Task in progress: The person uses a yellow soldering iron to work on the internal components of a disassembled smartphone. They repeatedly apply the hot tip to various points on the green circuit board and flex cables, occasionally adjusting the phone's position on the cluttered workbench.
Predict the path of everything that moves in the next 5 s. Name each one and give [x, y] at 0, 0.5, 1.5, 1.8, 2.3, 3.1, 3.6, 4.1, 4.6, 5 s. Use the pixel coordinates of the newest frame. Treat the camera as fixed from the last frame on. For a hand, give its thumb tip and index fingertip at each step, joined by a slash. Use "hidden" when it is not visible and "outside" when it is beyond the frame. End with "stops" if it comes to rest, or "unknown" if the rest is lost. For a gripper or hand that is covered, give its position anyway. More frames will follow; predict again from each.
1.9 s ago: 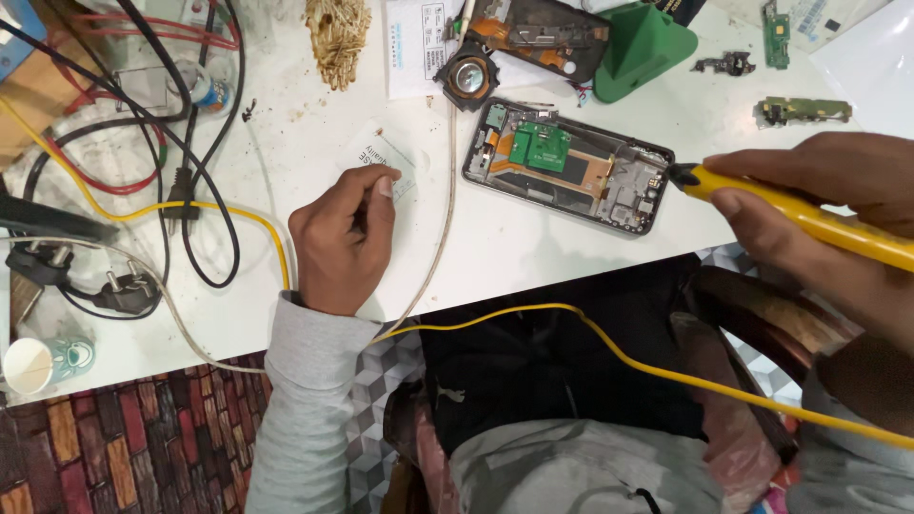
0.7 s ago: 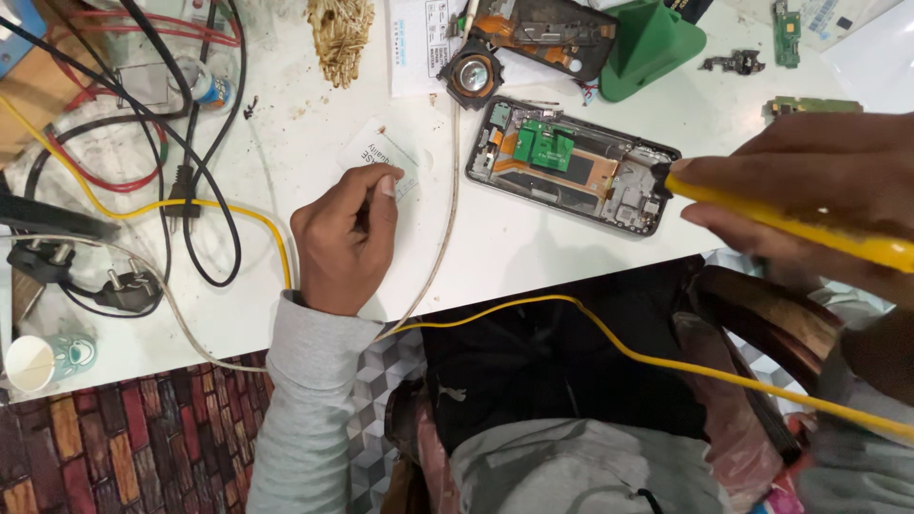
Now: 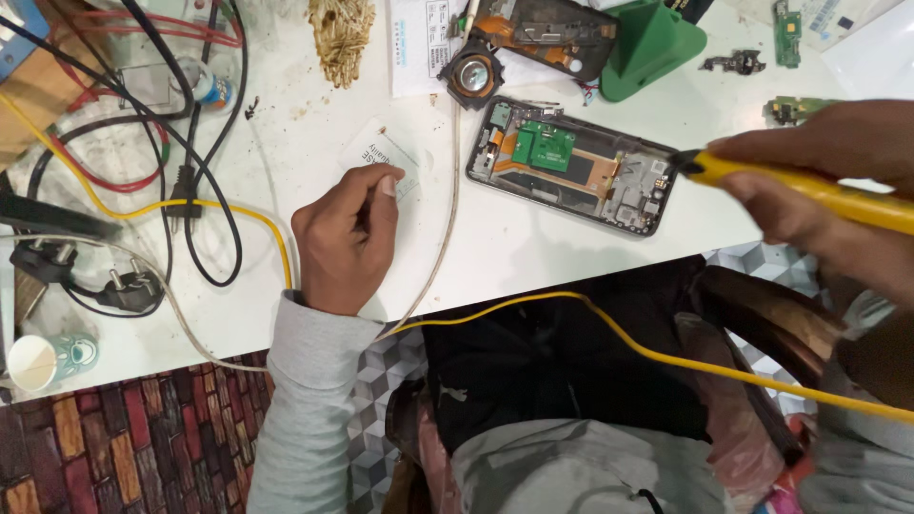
yellow soldering iron: [768, 180] [763, 183] [763, 175] [771, 147] [763, 213] [806, 234] [512, 183] [426, 108] [420, 102] [413, 65]
opened smartphone with green circuit board: [573, 167] [573, 167] [573, 167] [573, 167] [573, 167] [605, 174] stops
left hand: [388, 179]/[394, 172] [390, 177]/[396, 170] [392, 181]/[398, 171] [392, 180]/[398, 172] [393, 175]/[398, 168] [369, 167]/[377, 161] [258, 175]/[273, 170] [262, 169]/[277, 163] stops
right hand: [736, 177]/[724, 182] [685, 187]/[686, 147] [711, 209]/[691, 145] [713, 183]/[702, 143] [703, 227]/[686, 169] [767, 251]/[771, 207] [476, 186]/[470, 130] [405, 131]/[395, 93] [395, 114]/[384, 76] [384, 76]/[378, 39]

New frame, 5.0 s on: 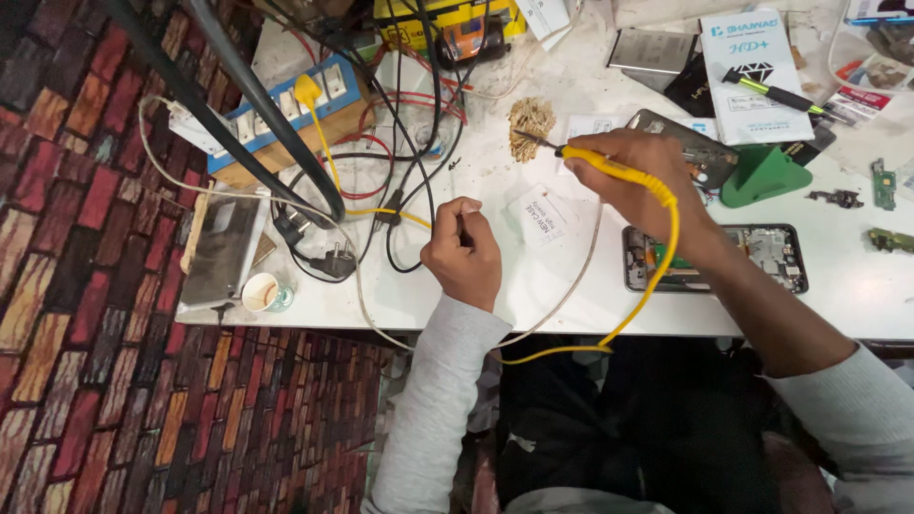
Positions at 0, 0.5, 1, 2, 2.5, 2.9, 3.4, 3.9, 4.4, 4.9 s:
yellow soldering iron: [594, 161] [603, 156] [724, 204] [814, 389] [814, 382] [788, 389] [744, 391] [747, 393] [849, 344] [865, 318]
left hand: [467, 205]/[473, 206] [470, 207]/[477, 207] [459, 205]/[469, 204] [446, 210]/[457, 216] stops
right hand: [574, 164]/[573, 143] [583, 159]/[582, 141] [711, 201]/[706, 174] [777, 366]/[793, 338] [773, 360]/[787, 329] [760, 375]/[766, 331] [745, 417]/[724, 350] [737, 411]/[729, 349] [810, 321]/[811, 300] [827, 296]/[821, 294]

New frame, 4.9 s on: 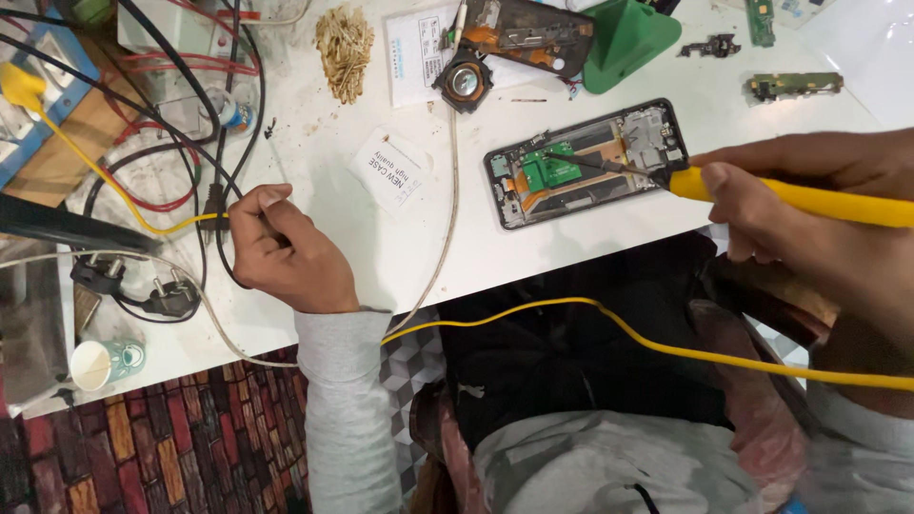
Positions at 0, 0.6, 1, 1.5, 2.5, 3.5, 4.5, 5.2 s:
yellow soldering iron: [754, 193] [754, 210] [748, 214] [745, 232] [722, 246] [707, 261] [743, 260] [466, 107]
right hand: [711, 181]/[709, 172] [713, 204]/[713, 185] [705, 205]/[704, 185] [701, 237]/[697, 205] [674, 244]/[678, 208] [659, 252]/[665, 216] [724, 271]/[710, 226] [424, 119]/[418, 76]

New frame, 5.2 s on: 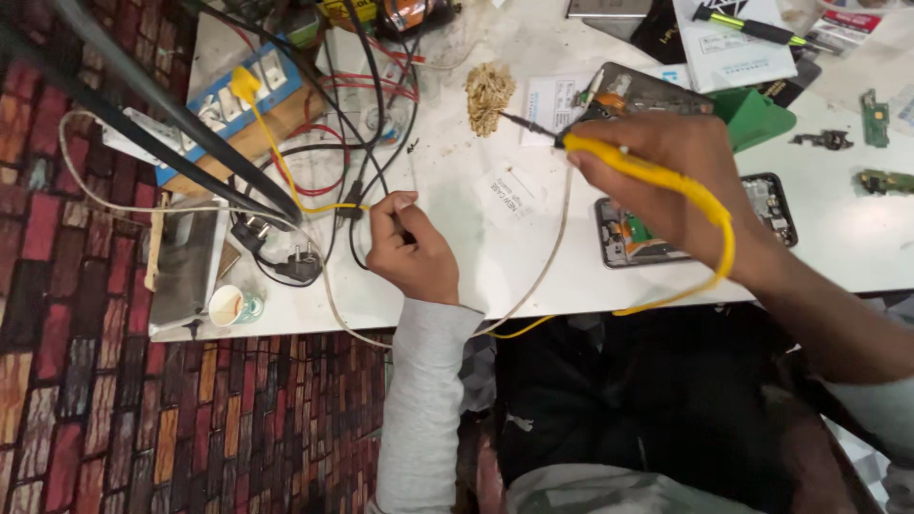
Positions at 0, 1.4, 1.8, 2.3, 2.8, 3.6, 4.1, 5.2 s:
yellow soldering iron: [611, 156] [567, 141] [572, 127] [570, 104] [573, 108] [891, 247] outside [812, 373]
left hand: [400, 199]/[411, 196] [405, 192]/[415, 191] [407, 190]/[417, 188] [407, 190]/[417, 188] [406, 188]/[416, 186] [418, 154]/[427, 151] [461, 62]/[470, 63] [484, 73]/[490, 78]
right hand: [574, 159]/[574, 125] [540, 149]/[538, 123] [544, 131]/[543, 105] [544, 110]/[544, 92] [543, 107]/[540, 90] [860, 212]/[869, 172] outside [777, 354]/[802, 319]

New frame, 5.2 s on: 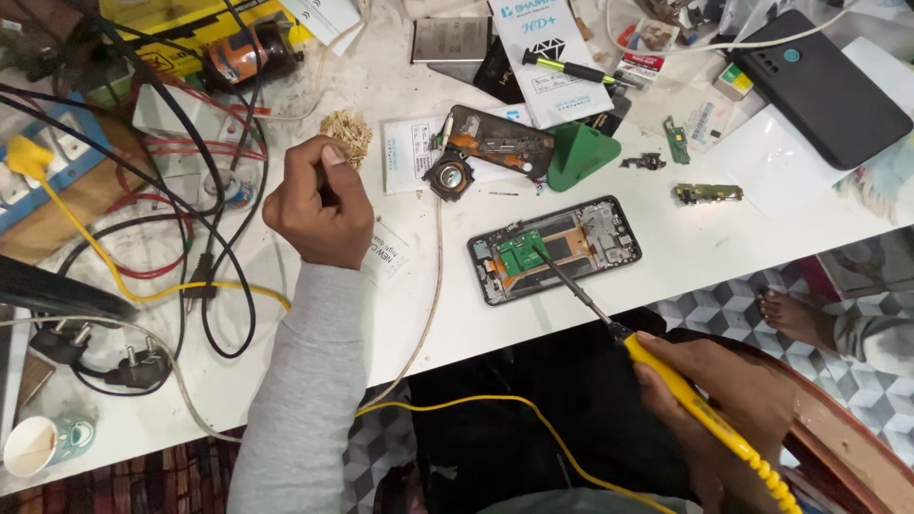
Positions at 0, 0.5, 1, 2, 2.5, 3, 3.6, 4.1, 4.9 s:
yellow soldering iron: [668, 380] [653, 380] [642, 377] [664, 359] [662, 359] [657, 352] [671, 277] [675, 264] [701, 285]
right hand: [640, 368]/[651, 333] [625, 364]/[634, 331] [614, 364]/[622, 328] [630, 346]/[638, 312] [627, 346]/[634, 315] [633, 356]/[616, 304] [625, 290]/[617, 253] [623, 285]/[617, 240] [661, 312]/[641, 258]

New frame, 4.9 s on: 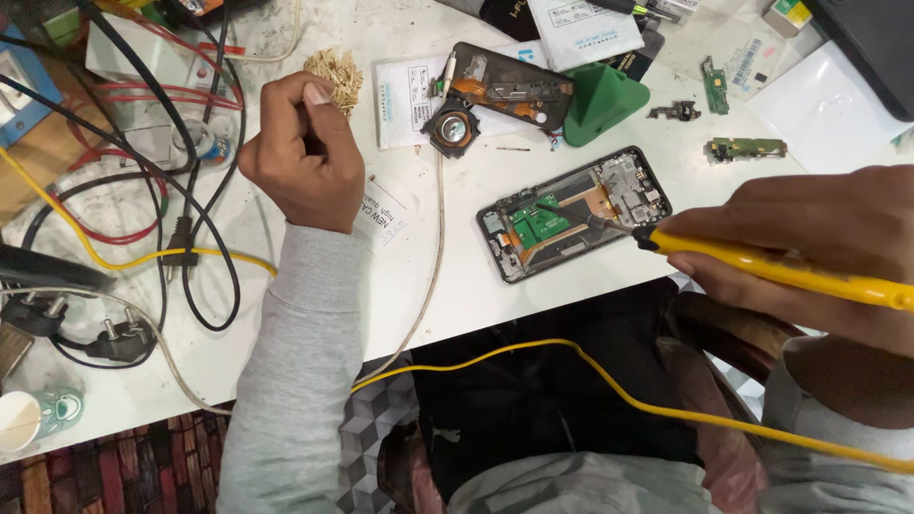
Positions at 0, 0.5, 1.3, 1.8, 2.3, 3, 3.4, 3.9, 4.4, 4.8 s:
yellow soldering iron: [731, 256] [727, 253] [720, 249] [715, 247] [705, 246] [705, 309] [722, 300] [721, 313] [716, 309] [713, 309]
right hand: [684, 285]/[664, 224] [677, 275]/[659, 222] [665, 271]/[650, 212] [658, 270]/[644, 212] [641, 271]/[631, 222] [670, 315]/[650, 265] [692, 315]/[669, 252] [687, 321]/[671, 260] [686, 323]/[672, 266] [672, 310]/[666, 260]

